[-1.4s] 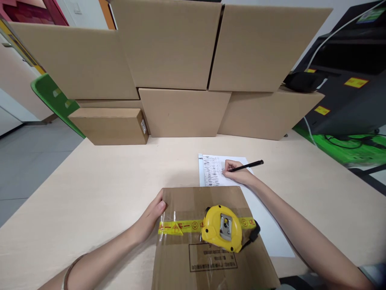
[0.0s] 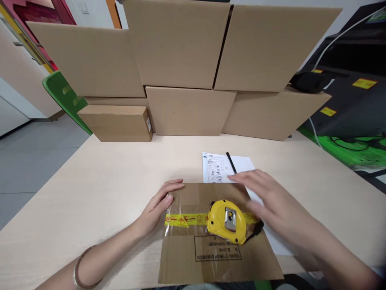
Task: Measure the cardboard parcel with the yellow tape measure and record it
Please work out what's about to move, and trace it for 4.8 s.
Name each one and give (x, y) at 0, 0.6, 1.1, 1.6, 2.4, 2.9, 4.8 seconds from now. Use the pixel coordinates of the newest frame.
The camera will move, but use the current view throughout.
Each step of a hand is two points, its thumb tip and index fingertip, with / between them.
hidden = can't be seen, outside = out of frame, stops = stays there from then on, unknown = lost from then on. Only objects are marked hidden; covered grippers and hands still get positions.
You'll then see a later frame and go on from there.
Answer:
cardboard parcel with yellow tape: (215, 229) (214, 230) (215, 227) (215, 229) (216, 232) (219, 229) (222, 204)
yellow tape measure: (227, 222) (169, 216) (236, 209) (284, 207) (258, 265) (238, 224) (337, 196)
left hand: (171, 195)/(182, 187) (156, 188)/(180, 192) (170, 210)/(181, 192) (171, 211)/(182, 192) (192, 239)/(200, 211) outside/(250, 283) (171, 234)/(169, 177)
right hand: (239, 197)/(228, 180) (178, 230)/(156, 204) (238, 220)/(223, 201) (282, 220)/(271, 196) (259, 274)/(246, 263) (248, 229)/(227, 225) (324, 208)/(308, 183)

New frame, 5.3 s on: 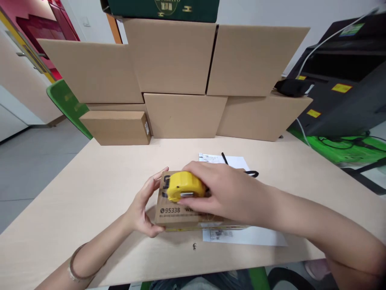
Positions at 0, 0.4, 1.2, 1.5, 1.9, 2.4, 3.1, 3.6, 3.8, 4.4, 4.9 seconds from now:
cardboard parcel with yellow tape: (208, 203) (210, 205) (212, 200) (212, 204) (206, 221) (205, 215) (205, 210) (203, 222) stops
yellow tape measure: (185, 186) (168, 185) (282, 185) (199, 183) (213, 166) (205, 204) (203, 222) stops
black pen: (225, 160) (225, 160) (225, 160) (225, 160) (225, 160) (225, 160) (221, 158) (243, 166) stops
left hand: (164, 235)/(152, 180) (164, 228)/(144, 171) (168, 232)/(171, 188) (166, 237)/(153, 168) (154, 198)/(159, 166) unknown
right hand: (181, 202)/(186, 187) (164, 200)/(171, 186) (272, 196)/(269, 184) (198, 196)/(203, 186) (198, 187)/(199, 152) (203, 192)/(209, 186) (224, 165)/(228, 173) (220, 174)/(229, 174) stops

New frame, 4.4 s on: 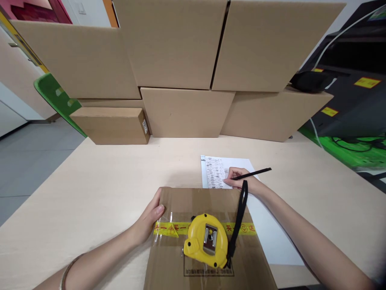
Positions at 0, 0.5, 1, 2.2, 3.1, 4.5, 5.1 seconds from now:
yellow tape measure: (207, 240) (207, 240) (207, 240) (208, 238) (156, 216) (284, 211) (182, 214)
black pen: (251, 174) (252, 173) (252, 174) (221, 178) stops
right hand: (224, 181)/(234, 182) (223, 181)/(233, 182) (221, 181)/(232, 182) (202, 240)/(201, 197) (149, 239)/(144, 212) (266, 224)/(260, 204) (190, 231)/(169, 217)

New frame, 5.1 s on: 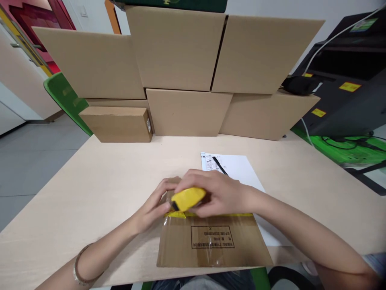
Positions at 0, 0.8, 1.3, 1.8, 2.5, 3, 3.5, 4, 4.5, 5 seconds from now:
cardboard parcel with yellow tape: (210, 222) (212, 219) (212, 220) (213, 220) (211, 220) (210, 220) (211, 200) (208, 190) (209, 188) (208, 186)
yellow tape measure: (188, 198) (238, 268) (217, 182) (213, 164) (230, 213) (275, 186) (230, 176) (183, 165) (233, 167) (271, 166)
left hand: (165, 201)/(181, 187) (215, 277)/(218, 226) (211, 273)/(235, 259) (213, 272)/(235, 258) (211, 282)/(216, 237) (172, 197)/(170, 177) (168, 196)/(162, 165) (175, 213)/(151, 164) (175, 211)/(170, 176) (174, 211)/(171, 177)
right hand: (195, 211)/(178, 198) outside/(230, 269) (226, 190)/(211, 181) (221, 171)/(208, 163) (237, 223)/(221, 212) (264, 193)/(265, 187) unknown

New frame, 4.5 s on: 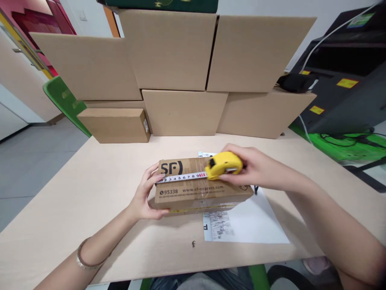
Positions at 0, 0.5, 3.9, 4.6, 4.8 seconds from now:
cardboard parcel with yellow tape: (202, 186) (201, 185) hidden (194, 194) (195, 194)
yellow tape measure: (224, 165) (262, 163) (201, 186) stops
right hand: (220, 177)/(223, 169) (257, 175)/(254, 167) (222, 179)/(227, 178) (221, 182)/(231, 180) (221, 182)/(232, 180)

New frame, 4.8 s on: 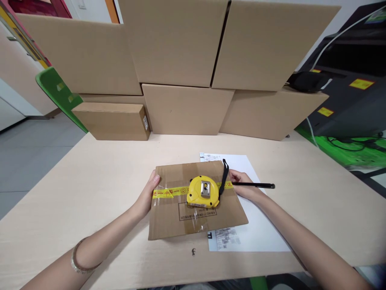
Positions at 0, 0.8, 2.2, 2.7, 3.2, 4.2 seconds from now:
yellow tape measure: (203, 192) (203, 192) (203, 192) (203, 192) (203, 192) (191, 179)
black pen: (253, 184) (250, 185) hidden (255, 186) (232, 168) (224, 166)

